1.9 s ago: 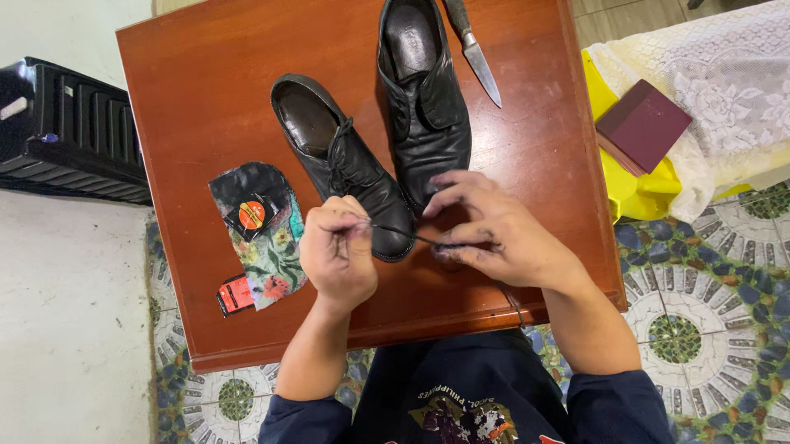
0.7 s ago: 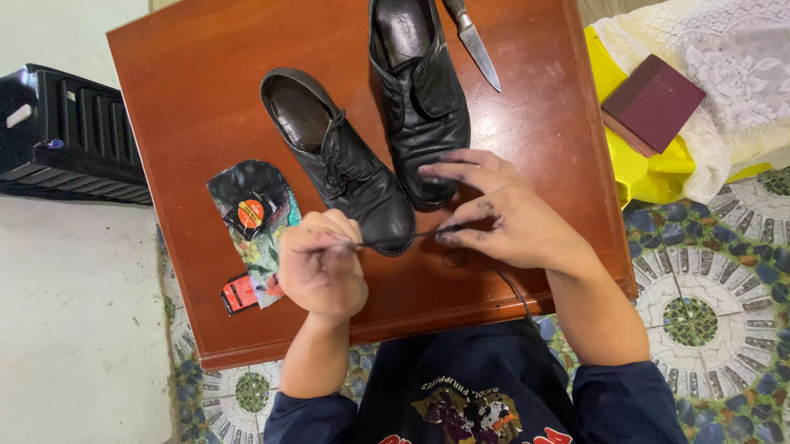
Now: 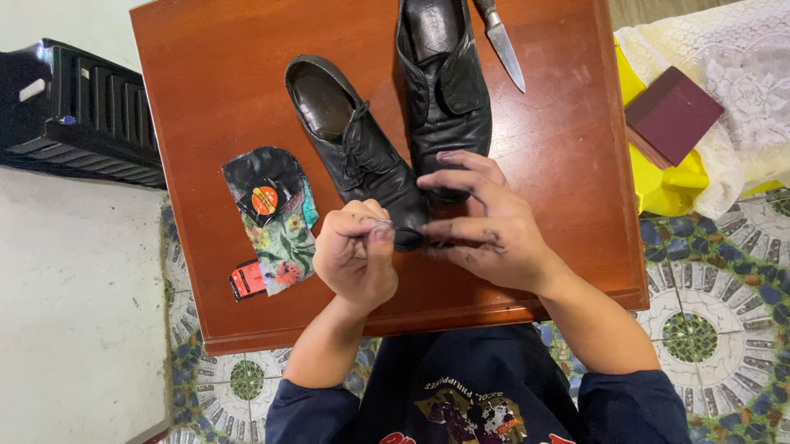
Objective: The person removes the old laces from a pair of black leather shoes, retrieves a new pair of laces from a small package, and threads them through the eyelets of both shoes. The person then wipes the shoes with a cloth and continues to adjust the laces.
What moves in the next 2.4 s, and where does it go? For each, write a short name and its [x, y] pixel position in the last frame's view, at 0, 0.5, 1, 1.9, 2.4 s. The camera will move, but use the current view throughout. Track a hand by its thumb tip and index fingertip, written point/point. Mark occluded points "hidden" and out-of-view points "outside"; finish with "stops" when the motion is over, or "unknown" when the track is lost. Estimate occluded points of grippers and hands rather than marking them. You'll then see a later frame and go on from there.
black shoelace: [413, 233] [459, 254] [454, 255] [453, 230] [391, 218]
left hand: [383, 225]/[374, 225] [349, 171]/[343, 177] [421, 166]/[411, 174] [301, 140]/[303, 142] [157, 127]/[178, 137]
right hand: [436, 257]/[422, 228] [471, 247]/[466, 232] [471, 227]/[454, 187] [457, 237]/[457, 228] [464, 253]/[457, 245]

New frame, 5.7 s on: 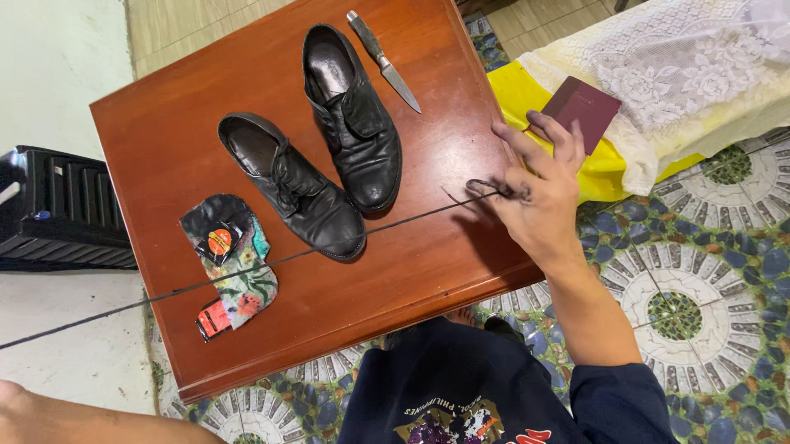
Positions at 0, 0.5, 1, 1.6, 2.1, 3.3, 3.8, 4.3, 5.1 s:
black shoelace: [265, 264] [251, 274] [338, 251] [456, 220] [432, 219] hidden [425, 267] [433, 295] [451, 270]
right hand: [475, 189]/[503, 192] [486, 215]/[465, 196] [540, 233]/[511, 192] [487, 231]/[472, 205] [575, 202]/[514, 173] [485, 246]/[453, 235] [609, 176]/[555, 169] [590, 195]/[461, 160] [452, 207]/[451, 176]

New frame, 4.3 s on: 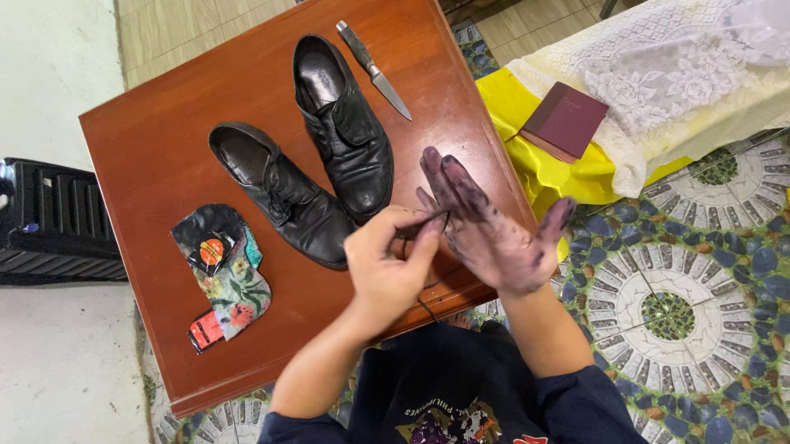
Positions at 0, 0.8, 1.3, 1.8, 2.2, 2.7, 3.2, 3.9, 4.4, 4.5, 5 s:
black shoelace: [422, 302] [440, 277] [440, 235] [326, 268] [279, 225] [277, 223] [291, 252] [406, 280] [398, 292] [401, 289] [373, 302]
stained floral cloth: [225, 273] [225, 273] [225, 273] [225, 273] [225, 273] [225, 273] [225, 273] [225, 273] [189, 282] [182, 278] [228, 279]
red and black shoe polish sachet: [212, 252] [212, 252] [212, 252] [212, 252] [212, 252] [212, 252] [212, 252] [193, 247] [168, 220] stops
left hand: [433, 221]/[428, 214] [433, 235]/[434, 214] [431, 242]/[431, 230] [252, 253]/[268, 236] [203, 251]/[211, 240] [198, 262]/[210, 250] [244, 259]/[241, 254] [224, 250]/[218, 244] [259, 236]/[235, 223] [250, 236]/[229, 231] [291, 258]/[280, 237]
right hand: [574, 199]/[447, 167] [439, 214]/[438, 184] [442, 213]/[435, 209] [440, 210]/[438, 201] [453, 214]/[448, 204] [453, 173]/[464, 173] [512, 219]/[505, 217] [495, 190]/[491, 189] [469, 204]/[469, 207] [464, 200]/[453, 200] [403, 255]/[394, 240]

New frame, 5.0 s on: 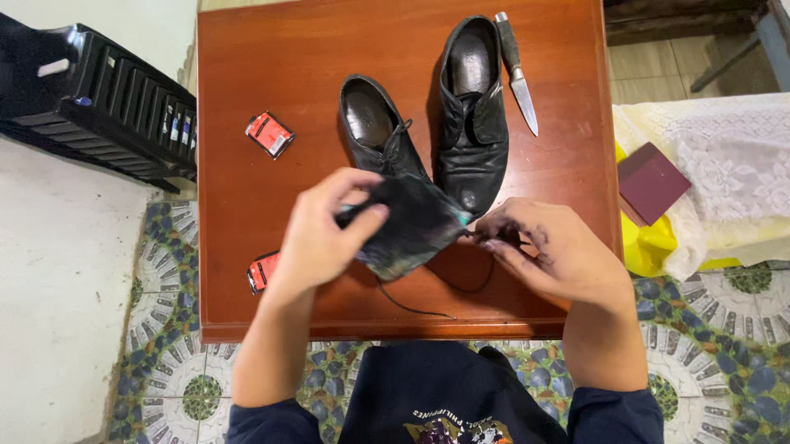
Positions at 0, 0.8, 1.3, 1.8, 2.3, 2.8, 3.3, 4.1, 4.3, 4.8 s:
black shoelace: [444, 281] [436, 317] [508, 287] [493, 309] [495, 289] [491, 298] [464, 314] [468, 305] [473, 309] [475, 306]
stained floral cloth: [405, 226] [521, 255] [504, 238] [500, 251] [487, 229] [480, 223] [501, 238] [469, 255] stops
left hand: [379, 207]/[373, 180] [471, 225]/[495, 205] [468, 226]/[480, 217] [475, 242]/[467, 256] [443, 192]/[472, 210] [445, 208]/[474, 203] [478, 237]/[490, 226] [474, 228]/[482, 224] [468, 226]/[480, 224] [462, 218]/[466, 222]
right hand: [494, 246]/[490, 228] [500, 226]/[547, 196] [496, 232]/[549, 198] [506, 244]/[511, 225] [549, 200]/[555, 180] [515, 229]/[515, 212] [494, 223]/[511, 204] [491, 244]/[485, 219] [484, 239]/[487, 223] [479, 234]/[478, 218]

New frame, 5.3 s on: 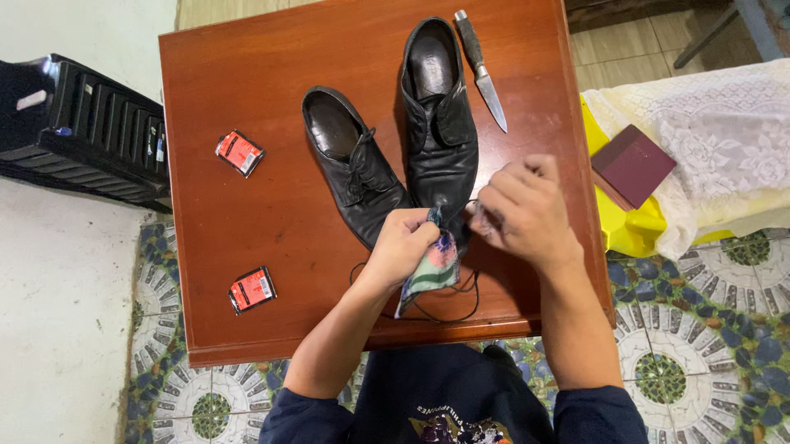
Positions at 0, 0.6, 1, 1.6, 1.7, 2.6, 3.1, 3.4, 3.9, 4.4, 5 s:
black shoelace: [462, 296] [464, 290] [463, 292] [475, 315] [474, 315] [462, 247] [537, 200] [590, 196] [464, 232] [450, 280] [483, 282]
stained floral cloth: [434, 259] [429, 262] [433, 262] [453, 275] [454, 276] [419, 282] [403, 304] [398, 316] [442, 267] [456, 283] [478, 293]
left hand: [438, 231]/[447, 240] [429, 241]/[445, 246] [424, 243]/[438, 250] [460, 251]/[471, 256] [462, 249]/[473, 256] [427, 258]/[442, 266] [407, 271]/[418, 286] [404, 288]/[408, 297] [420, 229]/[446, 229] [428, 243]/[455, 243] [456, 264]/[473, 266]
right hand: [472, 209]/[491, 205] [480, 234]/[472, 181] [481, 252]/[470, 214] [501, 222]/[498, 248] [502, 220]/[498, 240] [469, 251]/[484, 234] [669, 132]/[700, 144] unknown

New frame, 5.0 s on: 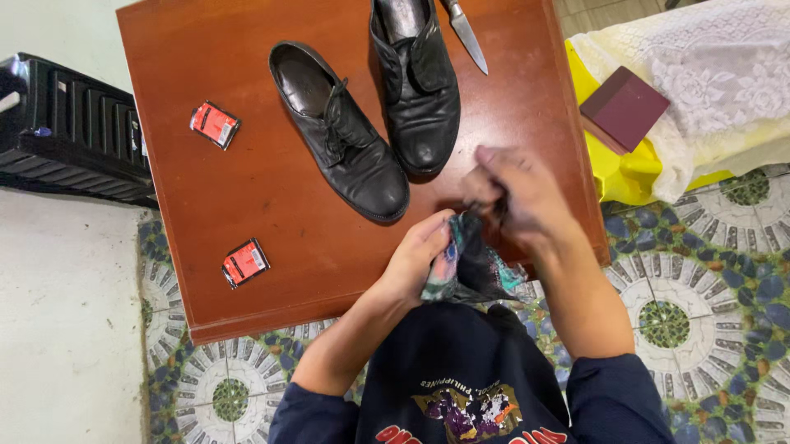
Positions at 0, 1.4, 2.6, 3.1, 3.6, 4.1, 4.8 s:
black shoelace: [475, 247] hidden [438, 267] [459, 252] [460, 255] [449, 239] [465, 255]
stained floral cloth: [472, 259] [443, 234] [439, 251] [442, 227] [441, 227] [453, 224] [448, 233]
left hand: [447, 232]/[465, 233] [393, 215]/[450, 209] [416, 222]/[443, 210] [406, 210]/[443, 202] [414, 215]/[434, 200] [443, 214]/[445, 208] [423, 212]/[444, 196]
right hand: [499, 152]/[507, 175] [473, 205]/[467, 196] [447, 228]/[405, 203] [464, 198]/[468, 181] [462, 215]/[484, 212] [449, 246]/[464, 241] [464, 210]/[468, 192]

